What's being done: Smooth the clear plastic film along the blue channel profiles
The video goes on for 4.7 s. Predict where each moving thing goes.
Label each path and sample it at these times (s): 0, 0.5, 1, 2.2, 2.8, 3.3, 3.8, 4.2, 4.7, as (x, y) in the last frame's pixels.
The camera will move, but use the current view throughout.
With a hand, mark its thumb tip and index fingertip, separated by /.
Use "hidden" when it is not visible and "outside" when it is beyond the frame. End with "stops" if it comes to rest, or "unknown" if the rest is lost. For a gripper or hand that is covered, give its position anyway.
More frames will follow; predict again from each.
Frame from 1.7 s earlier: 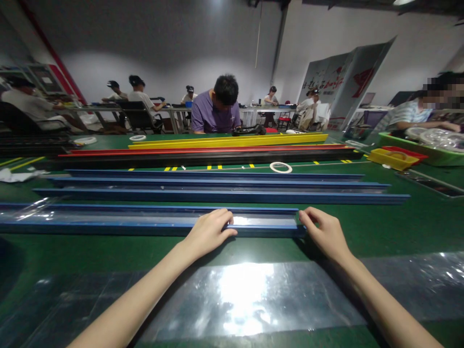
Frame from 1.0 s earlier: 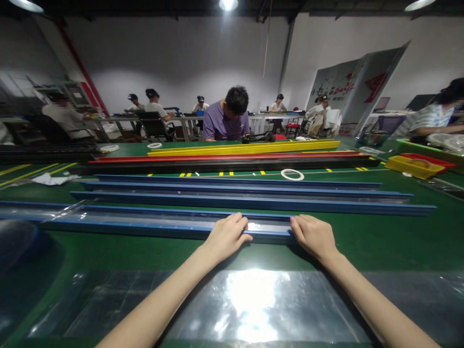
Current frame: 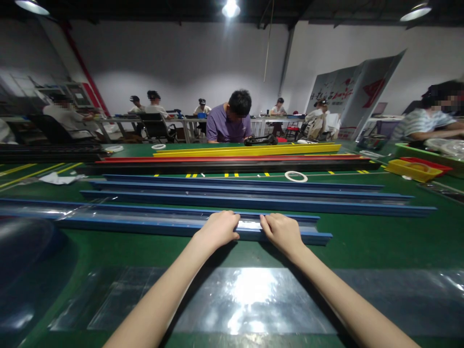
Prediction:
blue channel profile lined with clear film: (160, 220) (161, 221) (186, 223) (202, 226) stops
left hand: (238, 236)/(236, 229) (239, 234)/(236, 229) (254, 238)/(249, 232) (257, 240)/(248, 235) (257, 239)/(248, 236) (258, 239)/(255, 229) stops
right hand: (262, 217)/(268, 228) (264, 216)/(270, 226) (316, 222)/(321, 235) (320, 222)/(325, 236) (321, 222)/(326, 237) (319, 222)/(326, 237) stops

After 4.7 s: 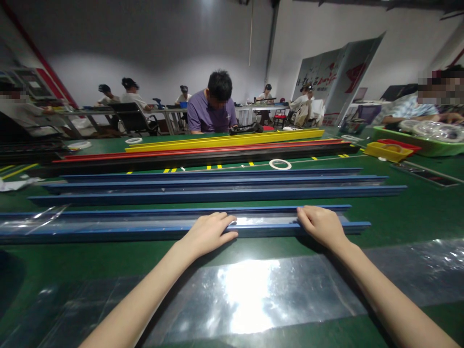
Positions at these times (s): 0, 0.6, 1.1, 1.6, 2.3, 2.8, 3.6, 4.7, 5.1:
blue channel profile lined with clear film: (173, 225) (164, 224) (165, 226) (166, 224) (195, 222) stops
left hand: (238, 232)/(237, 221) (234, 234)/(224, 227) (221, 234)/(213, 227) (223, 236)/(214, 226) (236, 236)/(230, 226) (234, 232)/(227, 229) stops
right hand: (297, 210)/(305, 223) (248, 212)/(255, 221) (248, 210)/(252, 221) (249, 208)/(254, 218) (292, 208)/(299, 223) (291, 207)/(298, 222) (283, 216)/(279, 214) stops

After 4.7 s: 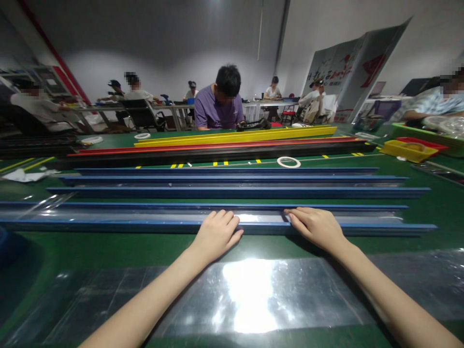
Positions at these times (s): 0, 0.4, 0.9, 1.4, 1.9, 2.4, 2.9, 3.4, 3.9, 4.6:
right hand: (291, 216)/(286, 215) (291, 216)/(285, 215) (290, 217)/(285, 215) (291, 216)/(286, 214) (291, 216)/(286, 214) (291, 216)/(286, 214) (290, 216)/(286, 214) (292, 216)/(289, 216) (270, 209)/(277, 220) (256, 208)/(263, 219)

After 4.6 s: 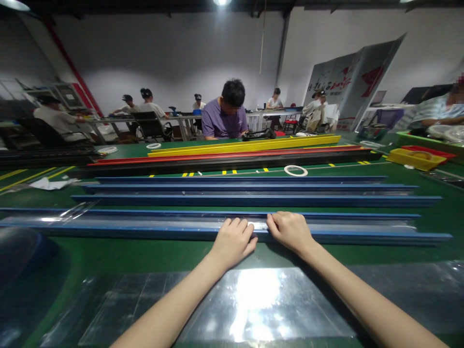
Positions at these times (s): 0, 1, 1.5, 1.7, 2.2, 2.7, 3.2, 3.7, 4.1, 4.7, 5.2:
blue channel profile lined with clear film: (212, 226) (233, 226) (237, 226) stops
right hand: (269, 216)/(275, 227) (307, 217)/(314, 230) stops

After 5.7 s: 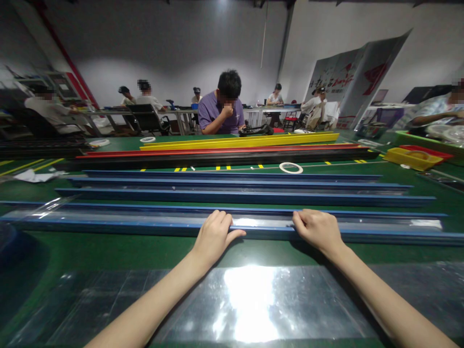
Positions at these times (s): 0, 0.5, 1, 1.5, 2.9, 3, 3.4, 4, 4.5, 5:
blue channel profile lined with clear film: (226, 222) (225, 223) (220, 223) (220, 221) (242, 224) stops
right hand: (294, 213)/(303, 227) (293, 215)/(300, 228) (280, 213)/(287, 224) (254, 213)/(260, 224) (294, 210)/(307, 228) (294, 208)/(309, 228) (291, 210)/(300, 229) stops

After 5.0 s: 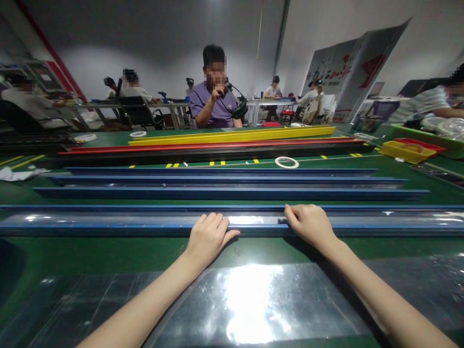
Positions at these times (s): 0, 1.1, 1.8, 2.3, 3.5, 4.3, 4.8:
right hand: (285, 206)/(293, 224) (259, 226)/(254, 220) (261, 228)/(254, 221) (261, 229)/(255, 221) (262, 228)/(257, 223) (262, 216)/(271, 226) (258, 209)/(265, 221)

